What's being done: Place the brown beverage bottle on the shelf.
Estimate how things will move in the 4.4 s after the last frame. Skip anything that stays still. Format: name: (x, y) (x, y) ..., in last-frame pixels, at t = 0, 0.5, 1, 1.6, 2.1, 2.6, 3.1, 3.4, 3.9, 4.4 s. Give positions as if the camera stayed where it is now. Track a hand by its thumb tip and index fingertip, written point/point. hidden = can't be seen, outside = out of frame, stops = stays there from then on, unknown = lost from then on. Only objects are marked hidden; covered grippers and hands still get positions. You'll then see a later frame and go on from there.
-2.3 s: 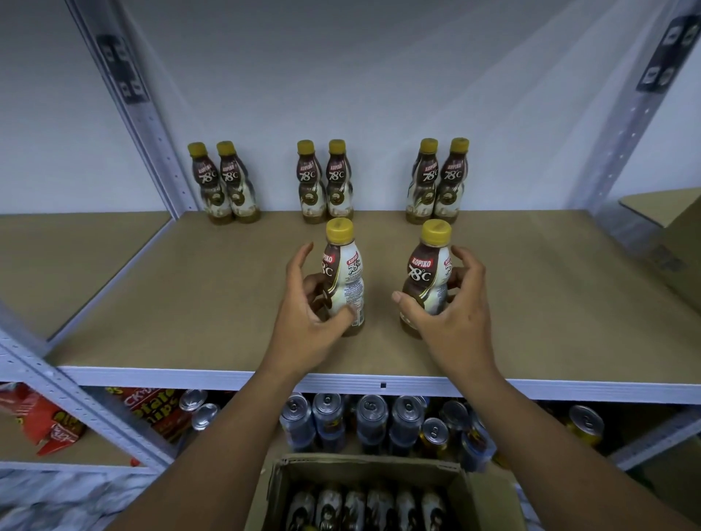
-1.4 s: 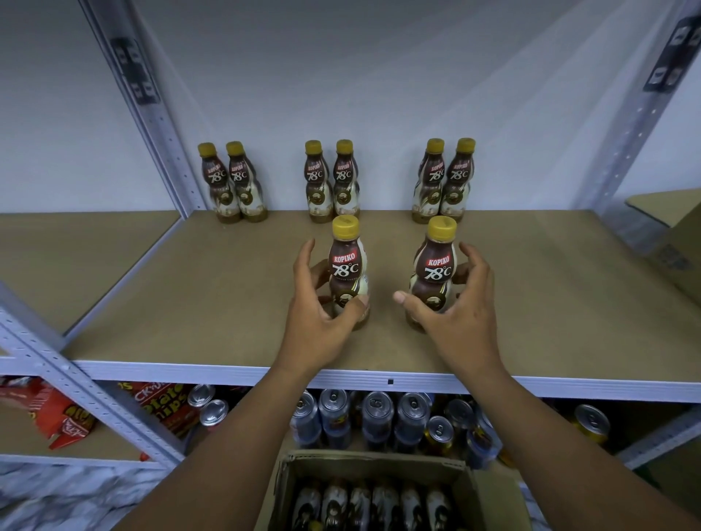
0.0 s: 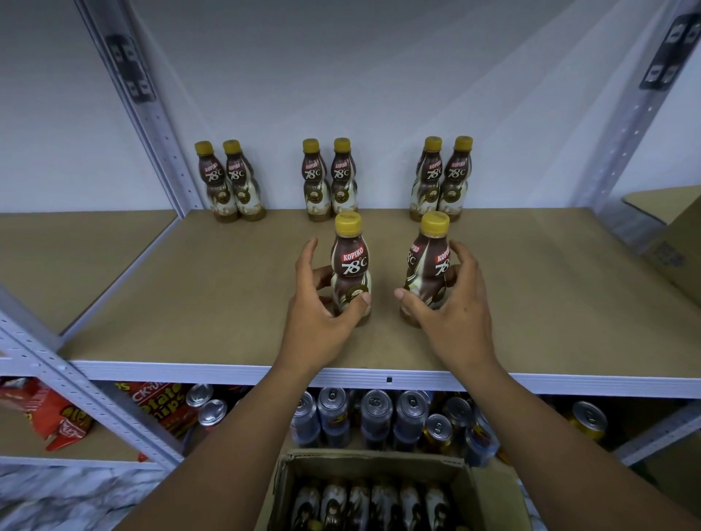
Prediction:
brown Kopiko bottle with yellow cap: (352, 268) (352, 268) (353, 267) (353, 268) (358, 266) (359, 265) (359, 265) (361, 265) (395, 265) (497, 244)
brown Kopiko bottle with yellow cap: (426, 269) (425, 266) (425, 267) (420, 264) (408, 266) (402, 265) (402, 265) (403, 266) (436, 266) (539, 245)
left hand: (365, 295)/(314, 238) (366, 295)/(316, 239) (368, 294)/(316, 238) (365, 295)/(317, 239) (368, 294)/(322, 239) (370, 295)/(324, 239) (369, 267)/(322, 197) (371, 274)/(351, 202) (403, 276)/(387, 202) (496, 252)/(492, 182)
right hand: (397, 292)/(451, 243) (404, 295)/(450, 243) (397, 291)/(454, 239) (405, 289)/(454, 236) (400, 296)/(443, 239) (395, 298)/(435, 240) (394, 272)/(433, 202) (394, 279)/(412, 206) (424, 275)/(448, 206) (519, 253)/(550, 188)

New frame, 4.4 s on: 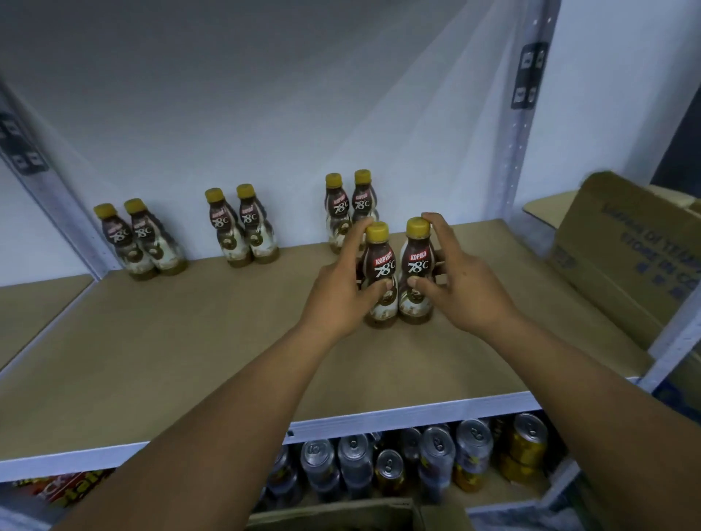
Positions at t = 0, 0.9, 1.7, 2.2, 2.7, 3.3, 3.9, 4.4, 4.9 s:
brown Kopiko bottle with yellow cap: (380, 275) (433, 215) (435, 201) (436, 202) (436, 202) (439, 207) stops
brown Kopiko bottle with yellow cap: (417, 270) (462, 212) (464, 198) (464, 199) stops
left hand: (388, 281)/(369, 214) (443, 215)/(431, 164) (445, 202)/(433, 154) (445, 203)/(433, 155) (445, 203)/(431, 155) (423, 272)/(409, 254) (295, 463)/(287, 420) outside outside
right hand: (411, 278)/(424, 213) (463, 214)/(476, 161) (463, 201)/(478, 150) (463, 202)/(478, 152) (464, 204)/(479, 152) (465, 264)/(471, 250) (363, 441)/(374, 409) outside outside

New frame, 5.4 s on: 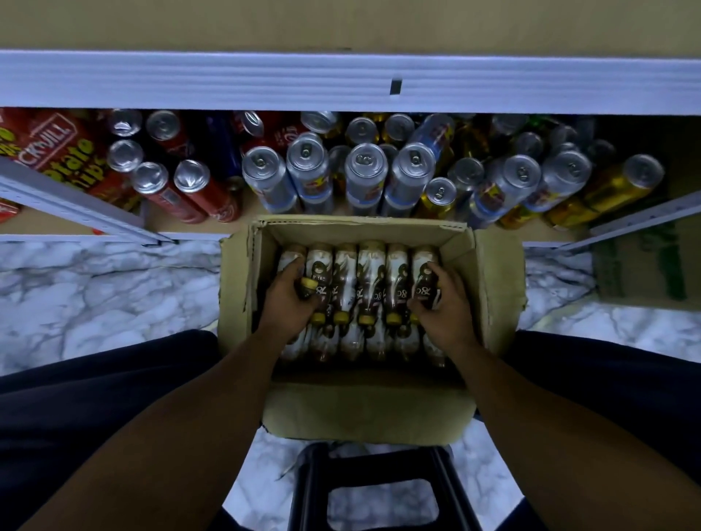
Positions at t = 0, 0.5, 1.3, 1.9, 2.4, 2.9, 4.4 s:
brown Kopiko bottle with yellow cap: (298, 307) (308, 303) (321, 307) (351, 319) (338, 266) hidden outside
brown Kopiko bottle with yellow cap: (424, 285) (423, 282) (427, 287) (431, 314) (448, 274) hidden outside
left hand: (319, 298)/(302, 261) (326, 299)/(310, 262) (337, 300)/(328, 266) (367, 328)/(359, 277) (369, 268)/(342, 196) unknown
right hand: (409, 300)/(427, 263) (414, 290)/(430, 257) (405, 301)/(417, 272) (410, 323)/(428, 277) (415, 263)/(457, 200) unknown

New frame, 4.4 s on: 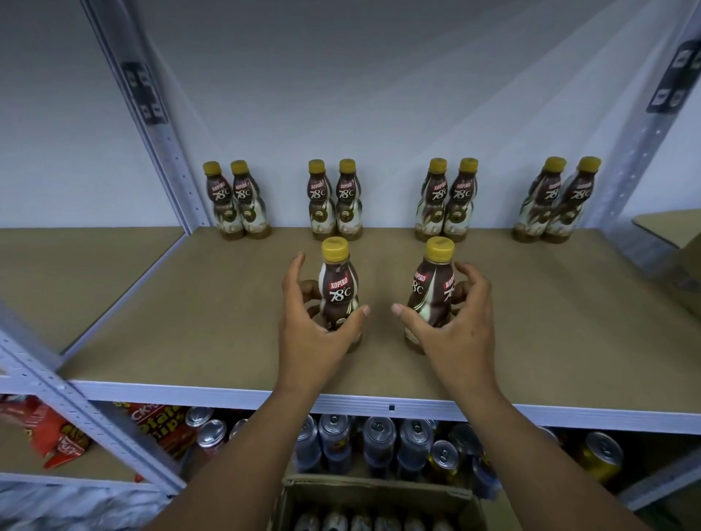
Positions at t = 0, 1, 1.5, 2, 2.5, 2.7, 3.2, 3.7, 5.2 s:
brown Kopiko bottle with yellow cap: (340, 294) (342, 286) (342, 287) (345, 285) (346, 285) (346, 285) (353, 285) (361, 285) (362, 288)
brown Kopiko bottle with yellow cap: (432, 294) (426, 290) (427, 290) (425, 288) (425, 287) (426, 288) (413, 286) (404, 285) (403, 287)
left hand: (364, 309)/(305, 253) (352, 313)/(315, 256) (367, 307)/(306, 252) (357, 309)/(311, 252) (355, 307)/(305, 253) (354, 306)/(304, 253) (361, 308)/(309, 253) (370, 310)/(317, 253) (372, 297)/(362, 223)
right hand: (394, 310)/(457, 265) (403, 307)/(451, 262) (398, 307)/(454, 262) (400, 305)/(450, 262) (405, 302)/(454, 261) (411, 309)/(453, 262) (402, 310)/(445, 261) (395, 310)/(441, 260) (393, 298)/(413, 226)

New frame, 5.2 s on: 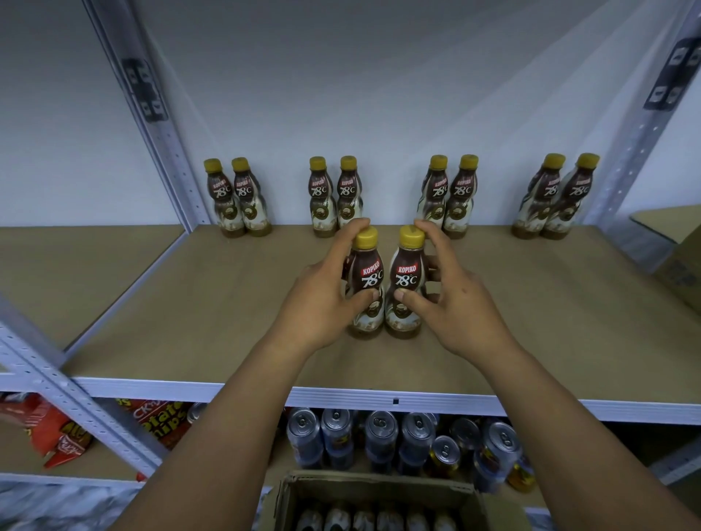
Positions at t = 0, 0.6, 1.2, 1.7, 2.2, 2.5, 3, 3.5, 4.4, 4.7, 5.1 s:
brown Kopiko bottle with yellow cap: (366, 282) (341, 290) (256, 276) (231, 253) (227, 242) stops
brown Kopiko bottle with yellow cap: (406, 281) (382, 286) (294, 272) (266, 249) (260, 239) stops
left hand: (376, 291)/(366, 218) (351, 297)/(338, 223) (265, 280)/(245, 210) (236, 257)/(218, 196) (232, 247)/(215, 187) (231, 245)/(213, 185) (232, 244)/(211, 185) (237, 265)/(187, 209) (294, 439)/(279, 397) outside/(319, 499) outside
right hand: (397, 292)/(416, 221) (370, 297)/(387, 226) (282, 277)/(292, 212) (254, 254)/(260, 196) (249, 243)/(255, 188) (249, 242)/(255, 186) (250, 242)/(256, 186) (251, 261)/(287, 198) (355, 455)/(367, 410) outside/(406, 495) outside

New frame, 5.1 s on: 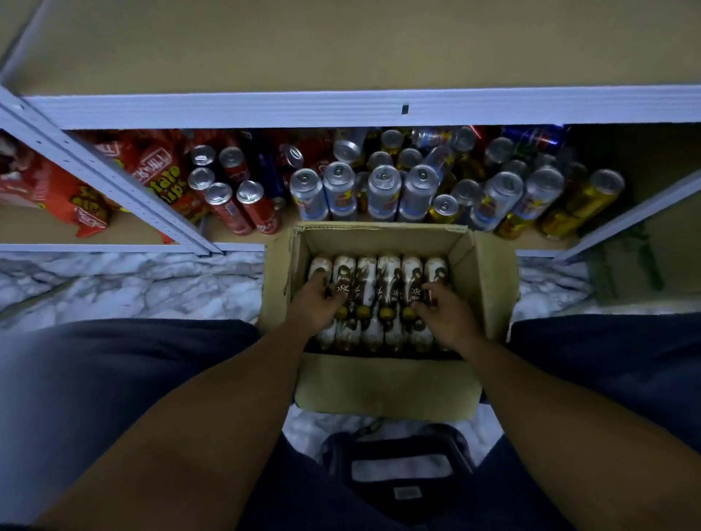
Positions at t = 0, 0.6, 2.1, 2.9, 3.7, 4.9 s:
brown Kopiko bottle with yellow cap: (318, 285) (320, 279) (343, 261) (349, 234) outside outside
brown Kopiko bottle with yellow cap: (412, 285) (412, 282) (416, 261) (427, 226) outside outside
left hand: (345, 293)/(329, 273) (348, 292)/(327, 272) (354, 258)/(341, 241) (364, 224)/(347, 181) outside outside
right hand: (412, 300)/(420, 283) (398, 294)/(416, 271) (406, 260)/(422, 242) (407, 216)/(433, 167) outside outside

